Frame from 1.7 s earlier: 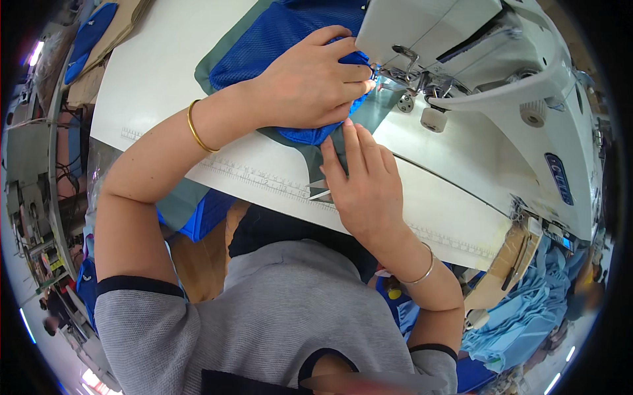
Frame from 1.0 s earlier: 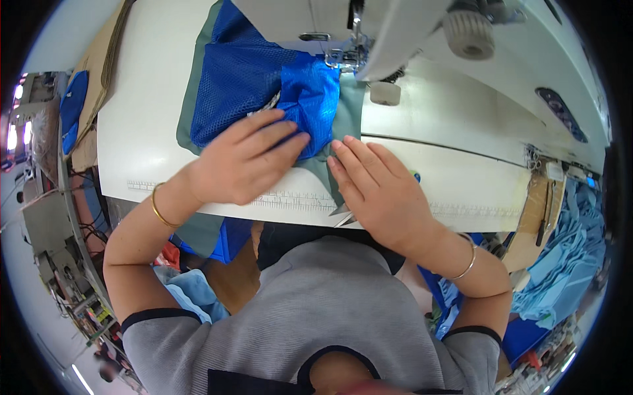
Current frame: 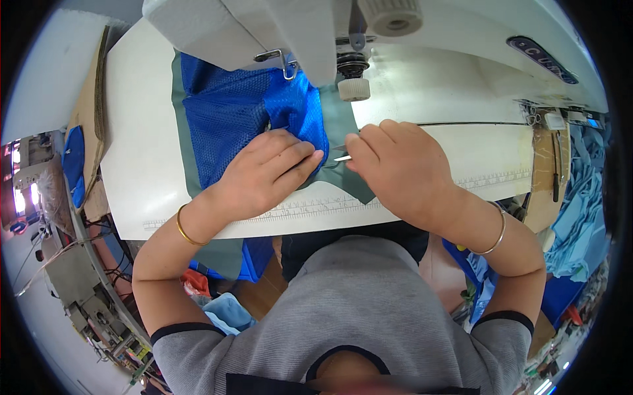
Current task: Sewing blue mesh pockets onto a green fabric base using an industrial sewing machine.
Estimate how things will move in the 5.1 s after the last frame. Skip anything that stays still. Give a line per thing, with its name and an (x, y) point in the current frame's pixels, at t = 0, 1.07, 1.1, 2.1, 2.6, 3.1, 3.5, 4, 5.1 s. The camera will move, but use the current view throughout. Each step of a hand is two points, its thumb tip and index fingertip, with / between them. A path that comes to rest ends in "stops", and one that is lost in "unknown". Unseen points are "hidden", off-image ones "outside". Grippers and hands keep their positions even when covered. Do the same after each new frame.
green fabric panel with blue mesh pocket: (252, 107) (245, 99) (246, 97) (229, 82) (245, 90) (246, 93) (244, 90) (242, 82) (233, 82)
metal thread snips: (343, 155) (337, 162) (338, 160) (342, 146) (345, 138) (335, 138) (342, 147) (340, 144) (354, 154)
left hand: (301, 176)/(316, 155) (302, 170)/(319, 152) (302, 169)/(319, 150) (310, 148)/(309, 94) (303, 151)/(312, 135) (304, 159)/(314, 140) (306, 161)/(317, 141) (307, 150)/(318, 130) (303, 136)/(305, 122)
right hand: (366, 166)/(360, 150) (346, 172)/(339, 145) (346, 172)/(338, 144) (348, 158)/(329, 127) (353, 148)/(340, 120) (341, 145)/(339, 129) (342, 160)/(336, 134) (350, 153)/(335, 122) (358, 125)/(339, 115)

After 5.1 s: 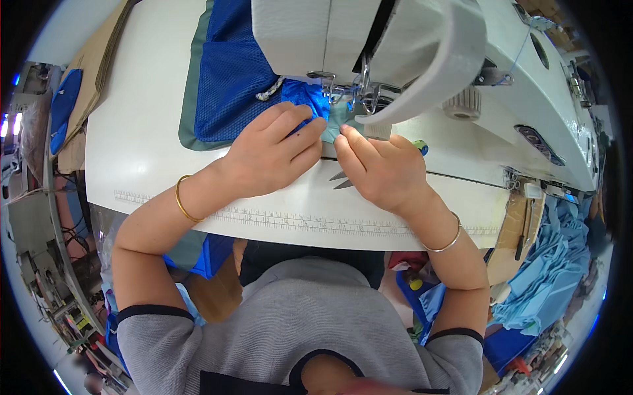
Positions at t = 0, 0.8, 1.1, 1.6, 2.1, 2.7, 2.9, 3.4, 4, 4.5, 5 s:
green fabric panel with blue mesh pocket: (252, 79) (241, 86) (237, 96) (229, 103) (230, 96) (220, 104) (204, 107) (228, 101) (222, 132) (255, 91) (233, 101)
metal thread snips: (344, 180) (349, 162) (343, 170) (348, 169) hidden hidden hidden hidden hidden hidden (347, 160)
left hand: (302, 151)/(308, 138) (303, 133)/(309, 117) (300, 141)/(311, 130) (299, 143)/(310, 133) (296, 138)/(316, 128) (296, 138)/(313, 130) (295, 140)/(312, 132) (296, 144)/(315, 133) (302, 148)/(318, 134) stops
right hand: (354, 155)/(341, 141) (353, 142)/(348, 130) (350, 150)/(345, 138) (346, 153)/(352, 132) (363, 131)/(360, 120) (353, 137)/(355, 136) (352, 135)/(356, 137) (358, 132)/(354, 116) (359, 123)/(359, 119) (358, 118)/(358, 118) (352, 152)/(348, 125)

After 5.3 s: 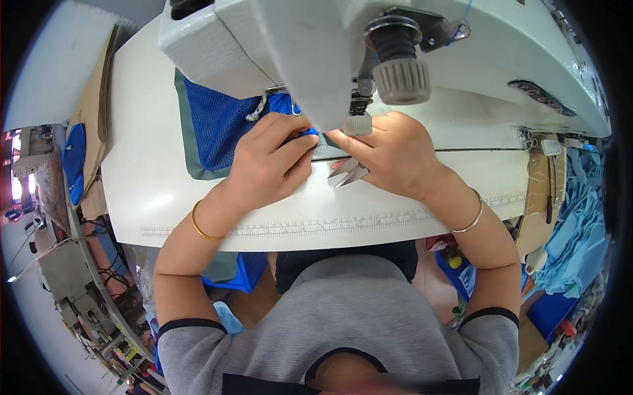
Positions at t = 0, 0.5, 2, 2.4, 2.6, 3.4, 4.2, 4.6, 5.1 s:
green fabric panel with blue mesh pocket: (229, 117) (238, 118) (214, 117) (222, 135) (218, 143) (288, 97) (225, 135) (228, 117) (233, 112)
metal thread snips: (351, 172) (347, 176) (295, 167) (367, 126) hidden hidden hidden hidden hidden
left hand: (305, 153)/(312, 138) (319, 177)/(323, 167) (291, 117)/(299, 107) (295, 139)/(312, 125) (294, 141)/(310, 127) (284, 134)/(301, 123) (295, 139)/(312, 127) (304, 147)/(312, 131) (310, 148)/(313, 137)
right hand: (353, 157)/(338, 138) (343, 164)/(340, 137) (323, 161)/(315, 139) (368, 143)/(376, 127) (361, 128)/(359, 120) (333, 130)/(335, 131) (342, 124)/(346, 125) (343, 123)/(343, 120) (337, 122)/(341, 111)

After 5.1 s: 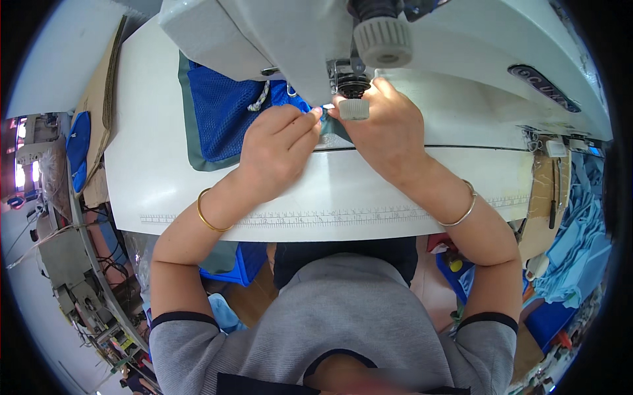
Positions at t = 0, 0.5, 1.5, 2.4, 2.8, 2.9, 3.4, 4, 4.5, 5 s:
green fabric panel with blue mesh pocket: (235, 101) (234, 92) (239, 72) (241, 71) (238, 73) (219, 66) (216, 84) (225, 114) (221, 114) (232, 128)
metal thread snips: hidden (355, 151) (356, 135) (359, 121) (357, 117) (356, 128) (357, 121) (359, 127) (358, 123) (367, 138)
left hand: (311, 139)/(315, 128) (311, 140)/(316, 130) (310, 125)/(312, 115) (305, 122)/(313, 110) (305, 117)/(306, 104) (298, 107)/(298, 90) (301, 114)/(295, 92) (308, 119)/(310, 99) (308, 115)/(315, 93) (317, 126)/(316, 101)
right hand: (339, 114)/(343, 103) (353, 138)/(333, 116) (355, 117)/(338, 99) (365, 107)/(346, 91) (361, 113)/(372, 113) (356, 113)/(347, 103) (370, 112)/(365, 110) (356, 109)/(342, 95) (349, 107)/(348, 101) (358, 112)/(341, 99)

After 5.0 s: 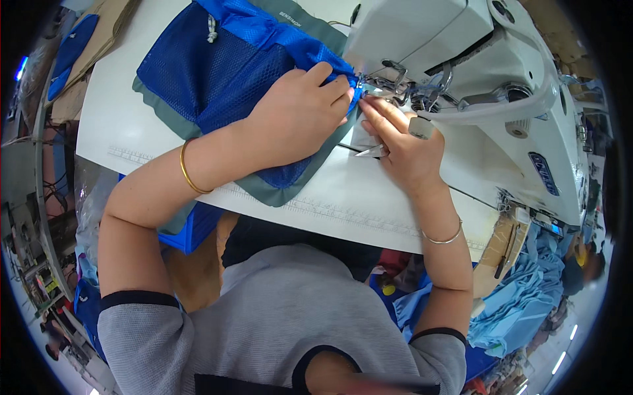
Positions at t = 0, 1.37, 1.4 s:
green fabric panel with blue mesh pocket: (252, 87) (229, 83) (231, 84)
metal thread snips: (374, 149) (350, 140) (349, 136)
left hand: (336, 120)/(346, 98) (326, 101)/(331, 87) (327, 100)/(334, 85)
right hand: (375, 124)/(367, 106) (358, 125)/(365, 118) (355, 123)/(365, 118)

